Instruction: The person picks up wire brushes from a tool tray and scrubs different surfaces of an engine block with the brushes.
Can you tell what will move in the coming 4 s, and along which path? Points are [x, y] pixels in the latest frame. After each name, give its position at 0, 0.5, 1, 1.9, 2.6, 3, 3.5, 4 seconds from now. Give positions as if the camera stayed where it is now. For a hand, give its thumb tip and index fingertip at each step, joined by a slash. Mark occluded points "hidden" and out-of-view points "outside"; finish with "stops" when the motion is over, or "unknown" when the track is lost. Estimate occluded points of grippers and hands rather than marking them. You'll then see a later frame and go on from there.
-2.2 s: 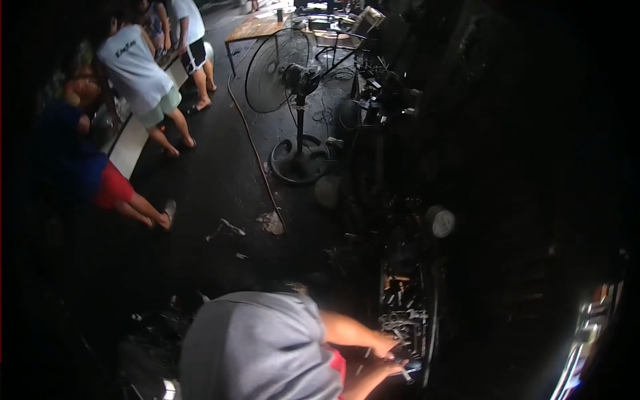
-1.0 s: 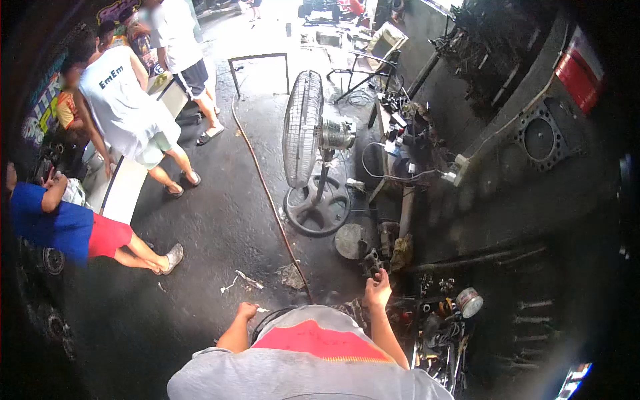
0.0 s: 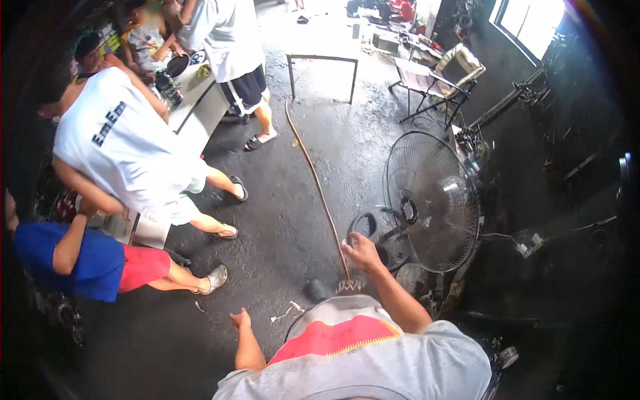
left hand: [244, 307]/[232, 313] [247, 263]/[237, 263] [252, 278]/[245, 278] [250, 302]/[247, 305] [265, 282]/[268, 288] [279, 272]/[281, 277] [261, 224]/[258, 230] [240, 250]/[235, 253]
right hand: [344, 245]/[352, 233] [342, 200]/[348, 189] [352, 163]/[356, 149] [346, 108]/[347, 98] [325, 155]/[325, 151] [331, 201]/[330, 202] [335, 194]/[335, 194] [318, 215]/[324, 214]

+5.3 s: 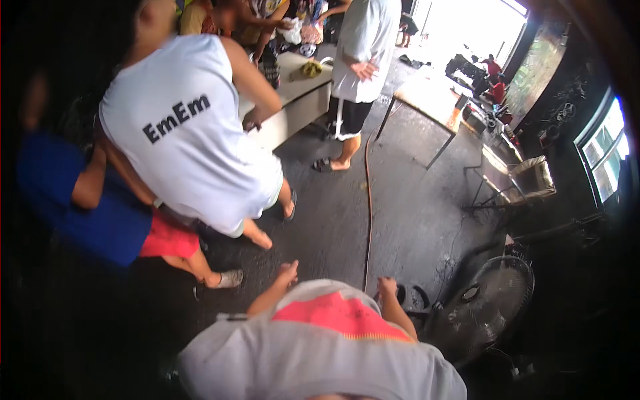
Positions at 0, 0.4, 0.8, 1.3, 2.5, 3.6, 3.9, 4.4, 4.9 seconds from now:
left hand: [295, 259]/[294, 269] [304, 250]/[301, 260] [302, 249]/[300, 257] [301, 246]/[299, 253] [250, 262]/[249, 271] [329, 256]/[323, 255] [246, 255]/[242, 257] [260, 256]/[258, 265] [258, 290]/[256, 294]
right hand: [379, 280]/[380, 282] [373, 280]/[372, 281] [380, 257]/[381, 258] [381, 262]/[383, 264] [359, 291]/[357, 294] [346, 301]/[346, 305] [380, 303]/[382, 306] [423, 247]/[426, 247] [364, 316]/[370, 315]

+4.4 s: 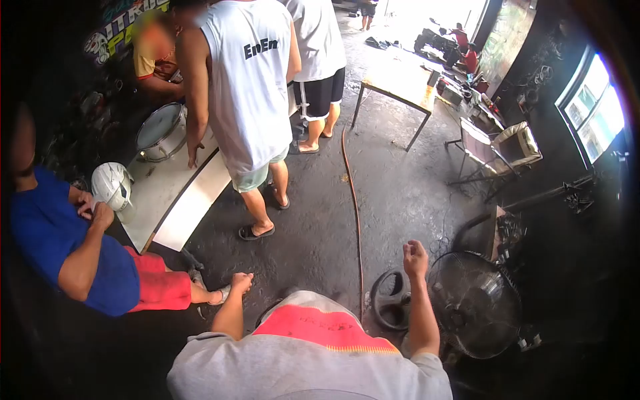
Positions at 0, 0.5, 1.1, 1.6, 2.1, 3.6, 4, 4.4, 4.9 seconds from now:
left hand: [252, 273]/[251, 281] [256, 304]/[256, 308] [302, 273]/[296, 274] [335, 272]/[329, 277] [281, 288]/[277, 298] [236, 284]/[236, 291] [239, 289]/[238, 297] [235, 292]/[234, 300] [242, 287]/[241, 293]
right hand: [407, 243]/[410, 242] [362, 312]/[368, 310] [378, 283]/[377, 285] [404, 287]/[398, 288] [363, 339]/[360, 344] [309, 283]/[313, 283] [268, 105]/[264, 104] unknown

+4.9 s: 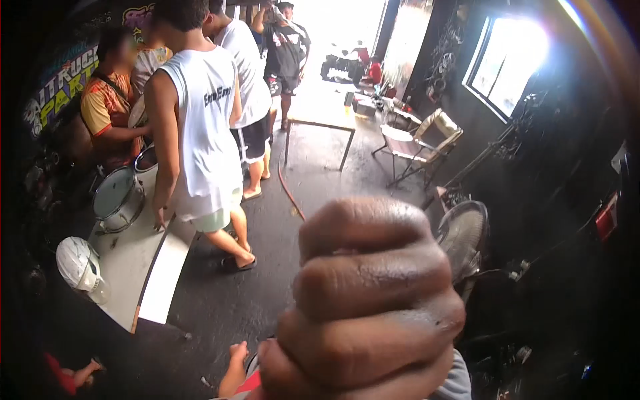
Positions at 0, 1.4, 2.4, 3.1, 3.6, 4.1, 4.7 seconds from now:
left hand: [245, 339]/[245, 344] [248, 344]/[248, 352] [248, 373]/[249, 379] [251, 377]/[245, 380] [265, 381]/[257, 379] outside outside
right hand: [318, 287]/[321, 274] [367, 382]/[389, 363] unknown

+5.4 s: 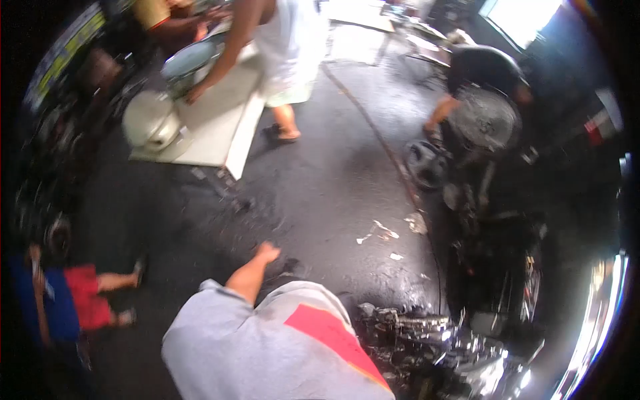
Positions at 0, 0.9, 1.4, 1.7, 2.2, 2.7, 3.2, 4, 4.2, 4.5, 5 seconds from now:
left hand: [279, 249]/[272, 248] [284, 261]/[280, 260] [284, 260]/[279, 261] [280, 263]/[274, 266] [301, 258]/[295, 259] [365, 250]/[359, 251] [417, 224]/[412, 226] [490, 218]/[487, 218] [483, 238]/[480, 237] [487, 239]/[483, 239] [497, 241]/[493, 239]
right hand: [341, 343]/[339, 346] [357, 310]/[358, 313] [375, 287]/[373, 286] [363, 302]/[360, 306] [352, 333]/[351, 333] [396, 307]/[395, 307] [458, 287]/[455, 289] [515, 289]/[513, 294] [524, 288]/[521, 295] [521, 285]/[517, 292] [526, 284]/[524, 287]

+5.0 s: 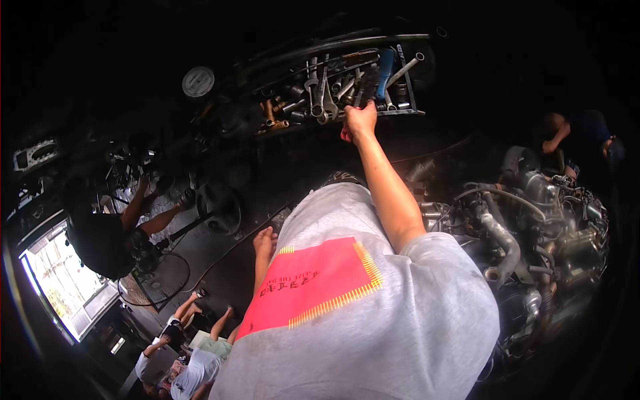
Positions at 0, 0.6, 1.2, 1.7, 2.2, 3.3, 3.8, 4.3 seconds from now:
red-handled wire brush: [362, 95] [361, 90] [395, 150] [363, 248] [357, 250] [362, 257] [394, 212] [428, 156]
left hand: [270, 223]/[270, 224] [273, 206]/[274, 208] [258, 172]/[256, 175] [262, 177]/[259, 180] [268, 179]/[267, 182] [273, 169]/[272, 173] [337, 183]/[338, 179] [379, 175]/[376, 176]
right hand: [348, 104]/[358, 99] [358, 122]/[363, 102] [377, 173]/[391, 163] [358, 253]/[358, 256] [353, 255]/[351, 258] [347, 267]/[352, 271] [385, 227]/[383, 228] [425, 163]/[422, 166]

